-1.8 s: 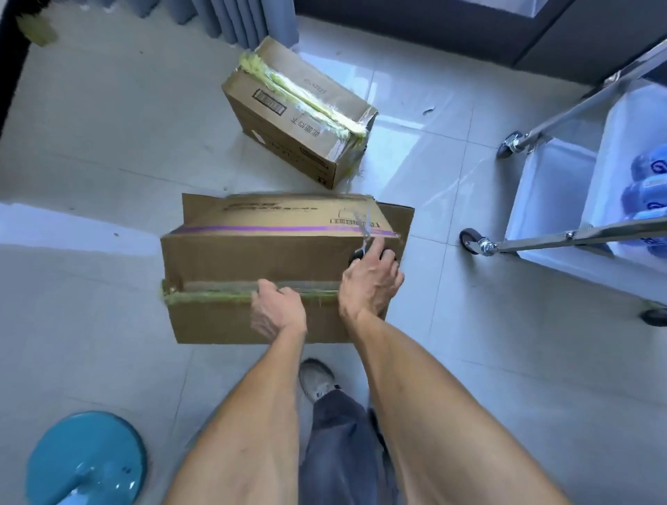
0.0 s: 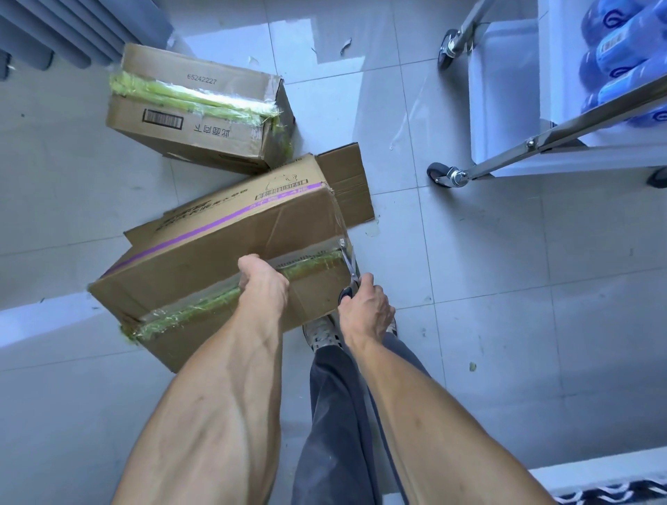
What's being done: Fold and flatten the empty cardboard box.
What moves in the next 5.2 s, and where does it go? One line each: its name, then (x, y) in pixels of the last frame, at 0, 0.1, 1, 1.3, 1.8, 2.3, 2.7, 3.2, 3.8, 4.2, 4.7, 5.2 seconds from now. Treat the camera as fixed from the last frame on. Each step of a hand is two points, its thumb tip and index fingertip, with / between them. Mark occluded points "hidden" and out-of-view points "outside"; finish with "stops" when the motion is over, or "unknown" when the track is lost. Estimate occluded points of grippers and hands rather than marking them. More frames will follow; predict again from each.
large cardboard box with purple stripe: hidden (234, 262) (238, 261) (233, 259) (236, 259) (237, 260) (237, 259) (239, 256) (239, 257) (242, 262) (257, 260) (257, 260)
black-handled scissors: (353, 277) (356, 279) (370, 277) (374, 271) (371, 257) (372, 257) (377, 247) (378, 241) (382, 245) (367, 242) (287, 373) outside
right hand: (356, 296)/(362, 283) (358, 298)/(364, 286) (377, 297)/(377, 284) (380, 292)/(381, 275) (386, 276)/(378, 259) (386, 272)/(379, 260) (396, 269)/(385, 250) (401, 271)/(389, 243) (402, 271)/(391, 250) (366, 261)/(375, 251) (308, 364)/(310, 372) outside

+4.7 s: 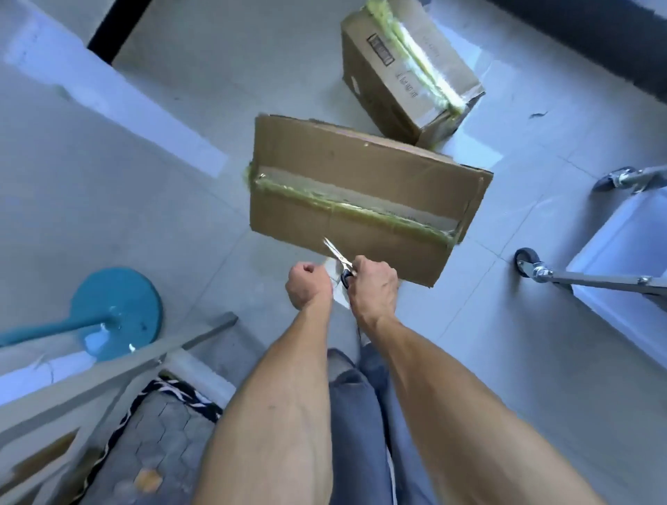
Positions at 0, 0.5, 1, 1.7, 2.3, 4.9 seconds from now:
black-handled scissors: (346, 266) (245, 386) (205, 497) (216, 502) hidden hidden
left hand: (309, 271)/(316, 266) (207, 406)/(198, 409) outside (203, 445)/(183, 436) (300, 250)/(293, 233) (350, 156)/(357, 149)
right hand: (359, 276)/(358, 280) (261, 377)/(257, 382) (224, 485)/(222, 484) (254, 422)/(246, 413) (353, 238)/(356, 221) (423, 243)/(431, 248)

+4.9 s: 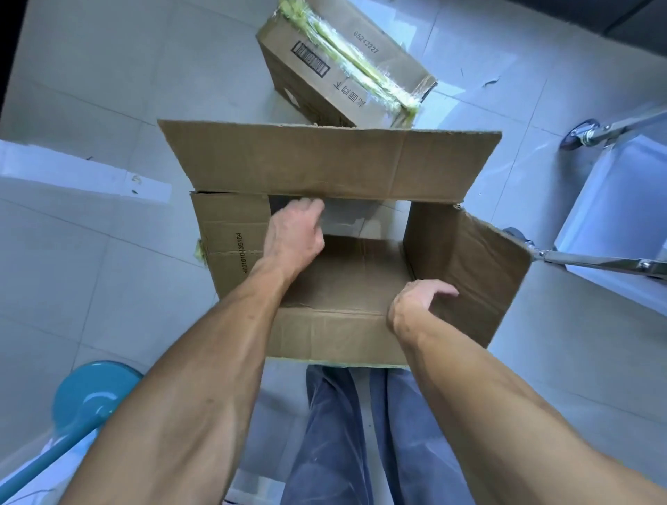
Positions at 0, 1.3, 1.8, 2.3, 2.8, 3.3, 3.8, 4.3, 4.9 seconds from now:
large cardboard box with purple stripe: (344, 245) (333, 254) (329, 234) (328, 253) (325, 247) (306, 261) (316, 262) (185, 246) (163, 228)
left hand: (311, 222)/(316, 210) (260, 257)/(248, 256) (303, 165)/(302, 187) (270, 211)/(263, 222) (270, 199)/(280, 212) (243, 227)/(231, 233) (198, 325)/(224, 300) (107, 373)/(128, 336) (104, 327)/(85, 336)
right hand: (417, 293)/(425, 288) (397, 278)/(403, 262) (380, 280)/(383, 279) (388, 212)/(396, 209) (369, 183)/(364, 196) (290, 156)/(286, 102) (256, 330)/(263, 319) (239, 302)/(256, 303) (234, 298)/(239, 284)

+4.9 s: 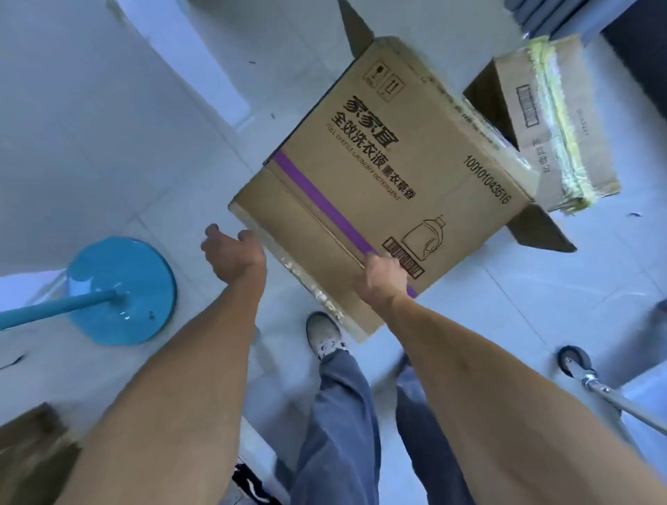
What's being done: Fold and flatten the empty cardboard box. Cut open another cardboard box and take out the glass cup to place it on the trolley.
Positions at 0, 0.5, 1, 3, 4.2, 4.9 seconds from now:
large cardboard box with purple stripe: (386, 187) (388, 176) (360, 152) (332, 150) (292, 113) (292, 113)
left hand: (241, 233)/(215, 230) (360, 213)/(349, 200) (372, 206)/(352, 184) (315, 223)/(297, 232) (448, 152)/(435, 143) (314, 327)/(303, 321)
right hand: (366, 277)/(370, 266) (434, 234)/(426, 214) (437, 219)/(397, 174) (379, 216)/(378, 221) (528, 152)/(530, 149) (365, 292)/(362, 282)

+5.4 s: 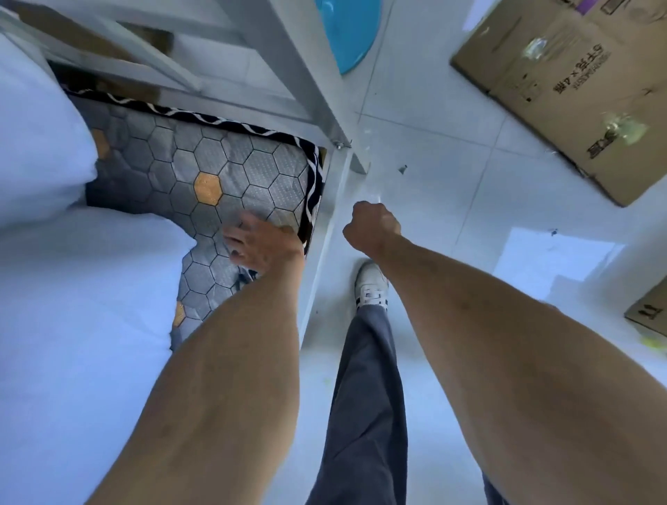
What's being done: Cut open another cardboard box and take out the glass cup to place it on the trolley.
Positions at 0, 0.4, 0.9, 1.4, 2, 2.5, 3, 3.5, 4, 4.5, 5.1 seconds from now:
black-handled scissors: (246, 276) (345, 243) (509, 190) outside outside outside outside outside outside outside outside
small cardboard box with yellow tape: (651, 310) (651, 310) (651, 310) (651, 310) (651, 310) (651, 310) (654, 320) (653, 315) (651, 305) (659, 299) (662, 279)
left hand: (276, 232)/(241, 222) (267, 240)/(252, 227) (514, 179)/(514, 180) outside outside outside outside outside outside outside outside
right hand: (360, 225)/(357, 223) (369, 245)/(366, 242) (519, 228)/(504, 231) outside outside outside outside outside outside outside outside

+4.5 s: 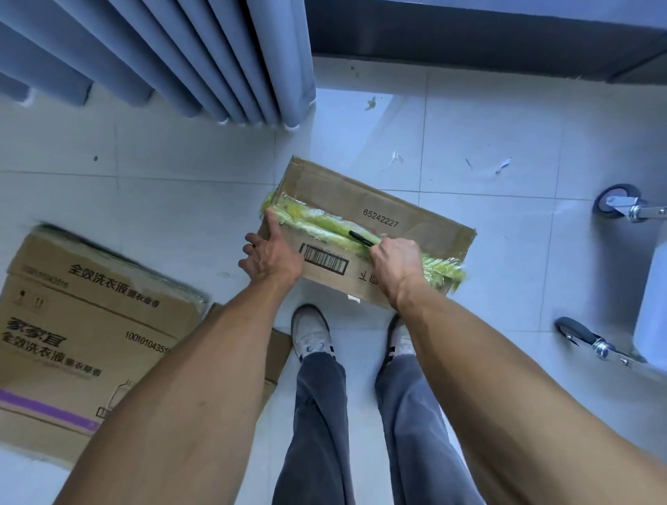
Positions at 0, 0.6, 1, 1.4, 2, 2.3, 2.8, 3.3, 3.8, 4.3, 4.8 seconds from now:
black-handled scissors: (367, 242) (378, 238) (404, 250) (426, 255) (438, 258) (430, 253) (433, 267) (448, 275) (460, 272) (449, 281) (426, 267)
small cardboard box with yellow tape: (363, 234) (354, 232) (354, 235) (354, 240) (356, 237) (355, 237) (353, 245) (360, 251) (365, 255) (369, 256) (367, 268)
left hand: (292, 257)/(266, 210) (373, 272)/(371, 259) (381, 268)/(378, 252) (387, 261)/(382, 248) (396, 280)/(400, 266) (391, 271)/(398, 249) (392, 275)/(393, 270) (404, 280)/(406, 266) (419, 299)/(401, 280) (437, 325)/(395, 321) (374, 295)/(376, 315)
right hand: (380, 250)/(383, 265) (395, 248)/(386, 254) (424, 267)/(417, 276) (443, 269)/(433, 277) (464, 280)/(455, 277) (454, 266)/(443, 268) (452, 270)/(446, 285) (471, 291)/(467, 300) (482, 294)/(472, 296) (468, 310)/(457, 311) (446, 289)/(436, 280)

